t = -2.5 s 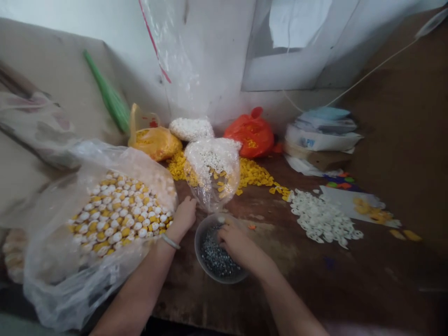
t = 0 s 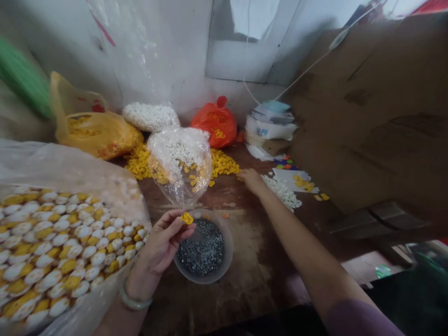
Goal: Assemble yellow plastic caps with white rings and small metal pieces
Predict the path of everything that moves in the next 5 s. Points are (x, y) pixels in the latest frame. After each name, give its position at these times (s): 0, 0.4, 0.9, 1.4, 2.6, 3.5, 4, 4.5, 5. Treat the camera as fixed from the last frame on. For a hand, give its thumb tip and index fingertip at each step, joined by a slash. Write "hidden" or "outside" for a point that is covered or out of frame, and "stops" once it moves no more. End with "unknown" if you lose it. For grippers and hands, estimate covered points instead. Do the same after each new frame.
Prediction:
yellow plastic cap: (187, 218) (187, 222) (189, 223) (187, 220) (186, 224) (188, 226) (187, 229) (182, 239) (185, 228)
yellow plastic piece: hidden (226, 189) (192, 213) hidden hidden hidden hidden hidden hidden
left hand: (188, 220)/(182, 213) (187, 222)/(184, 215) (188, 223)/(186, 217) (189, 224)/(183, 217) (186, 227)/(183, 216) (187, 228)/(182, 222) (188, 232)/(184, 228) (199, 243)/(193, 219) (194, 241)/(191, 210)
right hand: (243, 178)/(237, 178) (223, 192)/(223, 187) (198, 212)/(190, 208) (192, 223)/(188, 219) (187, 228)/(183, 213) (188, 224)/(185, 220) (190, 228)/(184, 220) (178, 241)/(177, 242) (184, 232)/(186, 222)

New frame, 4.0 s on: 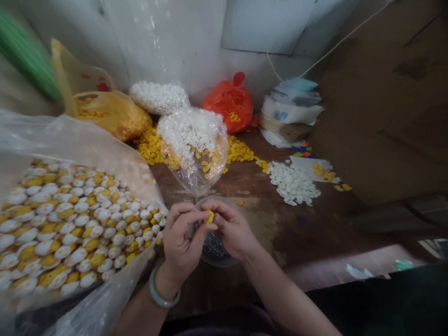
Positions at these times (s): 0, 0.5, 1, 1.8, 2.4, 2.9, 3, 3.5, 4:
yellow plastic cap: (209, 217) (203, 226) (206, 216) (201, 205) (201, 202) (191, 194) (192, 196) (192, 195) (195, 198)
left hand: (209, 220)/(206, 215) (220, 231)/(213, 207) (217, 229)/(211, 197) (202, 206)/(202, 200) (199, 203)/(199, 198) (189, 196)/(188, 191) (190, 197)/(188, 191) (191, 197)/(188, 192) (195, 201)/(191, 194)
right hand: (213, 217)/(204, 208) (201, 228)/(198, 229) (206, 220)/(206, 210) unknown

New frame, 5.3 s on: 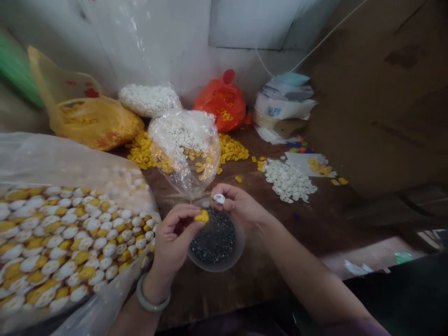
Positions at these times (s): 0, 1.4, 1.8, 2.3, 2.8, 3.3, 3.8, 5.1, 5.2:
yellow plastic cap: (202, 217) (178, 200) (173, 201) (180, 207) (180, 209) (182, 210) (179, 211) hidden hidden
small white perforated cap: hidden hidden (183, 198) (186, 205) (185, 210) (191, 202) hidden hidden hidden
left hand: (202, 220)/(199, 214) (178, 200)/(178, 197) (176, 201)/(177, 199) (187, 208)/(181, 205) (184, 210)/(181, 208) (180, 207)/(179, 210) (190, 212)/(183, 206) (170, 176)/(172, 173) (170, 179)/(171, 178)

